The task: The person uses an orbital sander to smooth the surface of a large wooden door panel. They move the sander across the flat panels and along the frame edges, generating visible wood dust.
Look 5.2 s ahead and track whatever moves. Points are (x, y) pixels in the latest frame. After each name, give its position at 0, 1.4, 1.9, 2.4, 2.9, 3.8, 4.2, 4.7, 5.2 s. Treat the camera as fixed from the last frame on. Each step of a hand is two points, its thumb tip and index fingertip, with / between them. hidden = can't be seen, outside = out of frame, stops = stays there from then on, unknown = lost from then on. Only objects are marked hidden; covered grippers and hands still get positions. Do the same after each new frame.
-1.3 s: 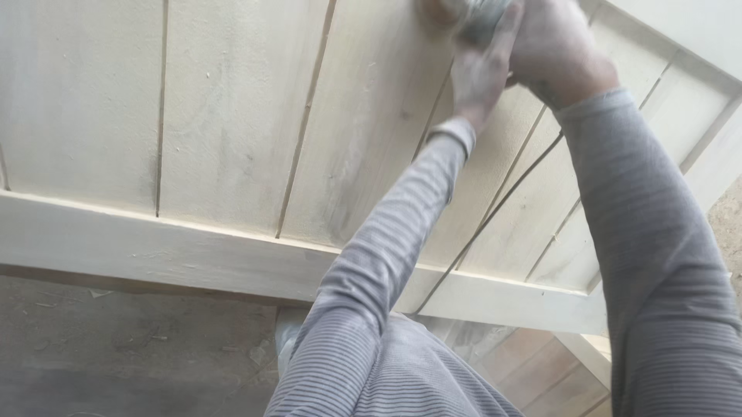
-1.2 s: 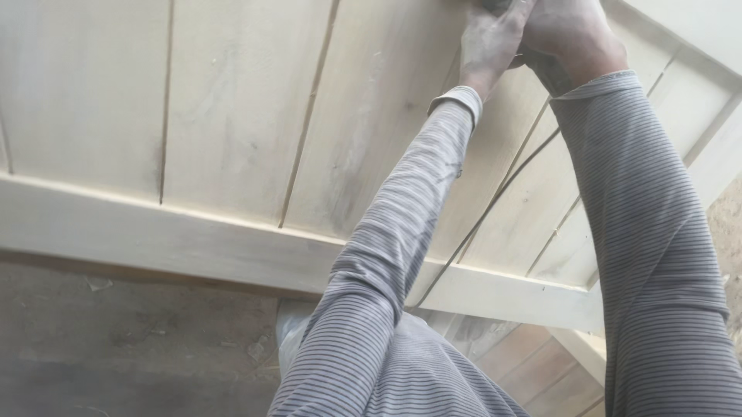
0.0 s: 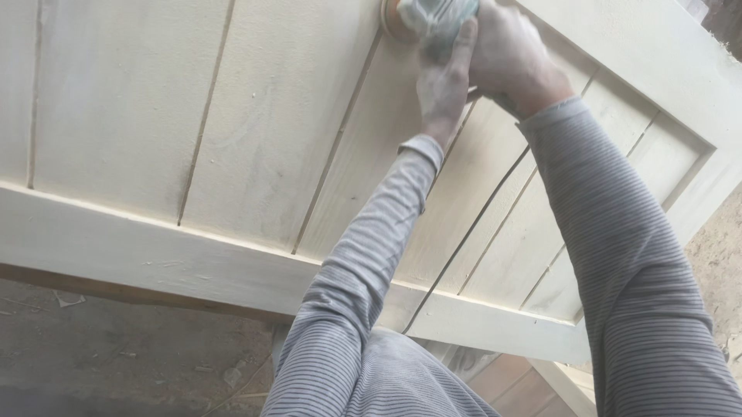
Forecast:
corded teal sander with orange disc: (445, 21) (501, 60) (388, 245) (450, 190) (364, 182) outside outside (346, 131) (294, 135)
left hand: (468, 30)/(442, 40) (530, 51)/(512, 88) (406, 258)/(395, 233) (471, 207)/(451, 185) (380, 199)/(375, 181) outside outside (359, 149)/(350, 130) (304, 150)/(303, 130)
right hand: (444, 47)/(457, 30) (503, 74)/(514, 71) (406, 258)/(415, 244) (456, 210)/(470, 193) (374, 204)/(386, 191) outside outside (341, 163)/(370, 141) (315, 171)/(324, 135)

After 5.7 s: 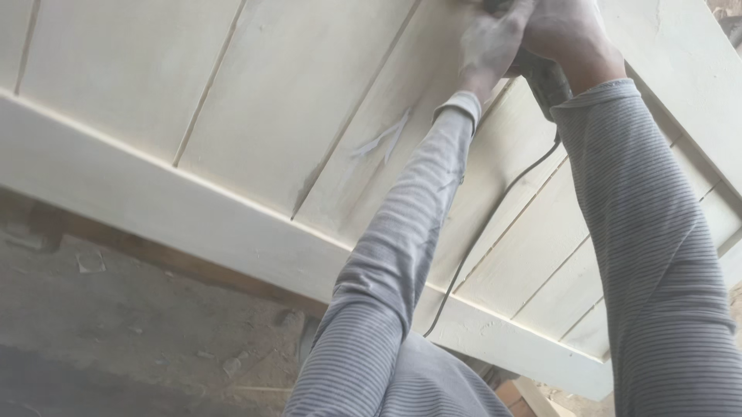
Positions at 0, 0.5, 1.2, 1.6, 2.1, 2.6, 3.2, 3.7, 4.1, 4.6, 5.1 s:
corded teal sander with orange disc: (504, 7) (353, 202) (319, 209) (408, 258) (455, 201) (459, 186) (577, 42) (497, 131) (568, 37) (389, 225) (552, 22)
left hand: outside/(521, 29) (371, 218)/(363, 193) (336, 234)/(335, 202) (424, 275)/(409, 247) (465, 223)/(451, 205) (480, 204)/(456, 180) (611, 36)/(569, 53) (523, 146)/(482, 128) (598, 49)/(559, 62) (403, 233)/(391, 211) (578, 29)/(548, 40)
right hand: (497, 21)/(507, 17) (369, 217)/(385, 201) (342, 228)/(351, 210) (420, 272)/(432, 258) (450, 223)/(473, 209) (476, 203)/(485, 188) (565, 65)/(579, 53) (502, 159)/(523, 138) (553, 70)/(565, 52) (412, 228)/(418, 215) (532, 48)/(547, 27)

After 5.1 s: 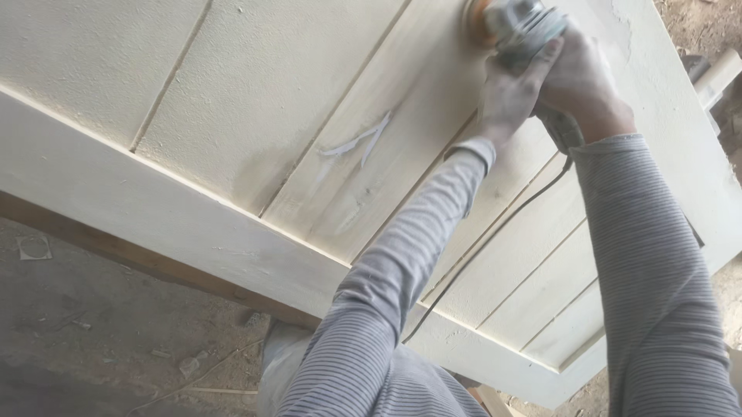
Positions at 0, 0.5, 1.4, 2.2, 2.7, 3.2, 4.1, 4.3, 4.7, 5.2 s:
corded teal sander with orange disc: (531, 37) (325, 208) (505, 80) (389, 82) (297, 175) outside (263, 156) (231, 139) outside outside
left hand: (555, 46)/(526, 55) (346, 218)/(340, 196) (519, 90)/(499, 88) (409, 101)/(402, 107) (313, 186)/(304, 165) outside (290, 173)/(294, 156) (248, 155)/(258, 142) outside outside
right hand: (511, 61)/(526, 41) (354, 211)/(360, 186) (480, 104)/(496, 82) (358, 113)/(385, 88) (317, 185)/(330, 170) outside (278, 164)/(291, 142) (258, 151)/(268, 126) outside outside

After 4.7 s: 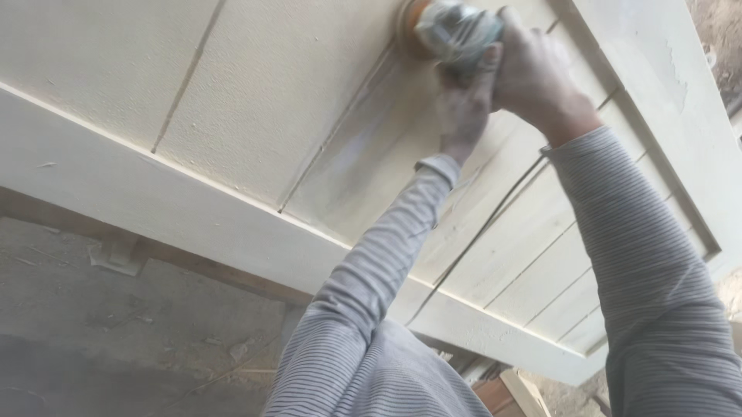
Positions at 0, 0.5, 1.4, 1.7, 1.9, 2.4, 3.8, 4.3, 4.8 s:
corded teal sander with orange disc: (468, 37) (449, 70) (384, 254) (329, 211) (377, 146) (396, 176) (512, 123) (535, 95) (397, 245)
left hand: (492, 61)/(468, 58) (470, 89)/(456, 81) (396, 268)/(380, 238) (347, 233)/(341, 202) (406, 163)/(398, 142) (416, 193)/(413, 174) (537, 137)/(503, 124) (556, 112)/(529, 98) (414, 257)/(398, 232)
right hand: (469, 74)/(491, 41) (431, 105)/(441, 86) (391, 264)/(401, 253) (356, 223)/(364, 208) (393, 166)/(406, 139) (398, 203)/(415, 187) (518, 142)/(537, 118) (517, 125)/(543, 99) (418, 254)/(429, 242)

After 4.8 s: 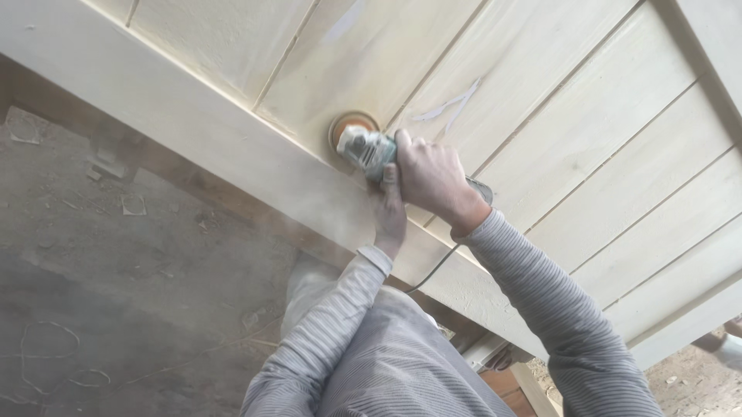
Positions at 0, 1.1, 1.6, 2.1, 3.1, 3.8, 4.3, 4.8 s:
corded teal sander with orange disc: (376, 155) (366, 90) outside outside outside (285, 110) (387, 195) (340, 128)
left hand: (391, 166)/(383, 150) (383, 99)/(377, 85) outside outside outside (294, 115)/(307, 103) (397, 201)/(396, 185) (344, 136)/(355, 132)
right hand: (397, 164)/(410, 151) (396, 98)/(407, 74) outside outside outside (301, 123)/(326, 114) (394, 216)/(417, 197) (338, 152)/(362, 145)

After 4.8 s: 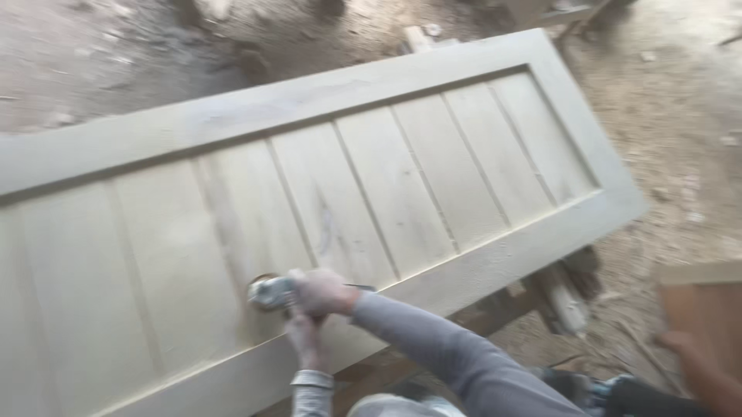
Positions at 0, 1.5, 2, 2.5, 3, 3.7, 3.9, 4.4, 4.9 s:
corded teal sander with orange disc: (283, 292) (458, 291) (428, 249) (385, 263) (344, 253) (236, 309) (223, 256) (130, 160) (185, 166)
left hand: (289, 293)/(298, 287) outside (299, 397)/(289, 395) (338, 351)/(336, 347) (324, 352)/(323, 351) (251, 321)/(266, 315) (232, 260)/(241, 258) (131, 156)/(146, 165) (191, 164)/(198, 173)
right hand: (288, 298)/(298, 284) (451, 314)/(471, 292) (423, 267)/(434, 246) (379, 283)/(391, 262) (345, 271)/(352, 251) (247, 316)/(249, 293) (233, 261)/(241, 246) (131, 171)/(151, 155) (149, 193)/(153, 174)

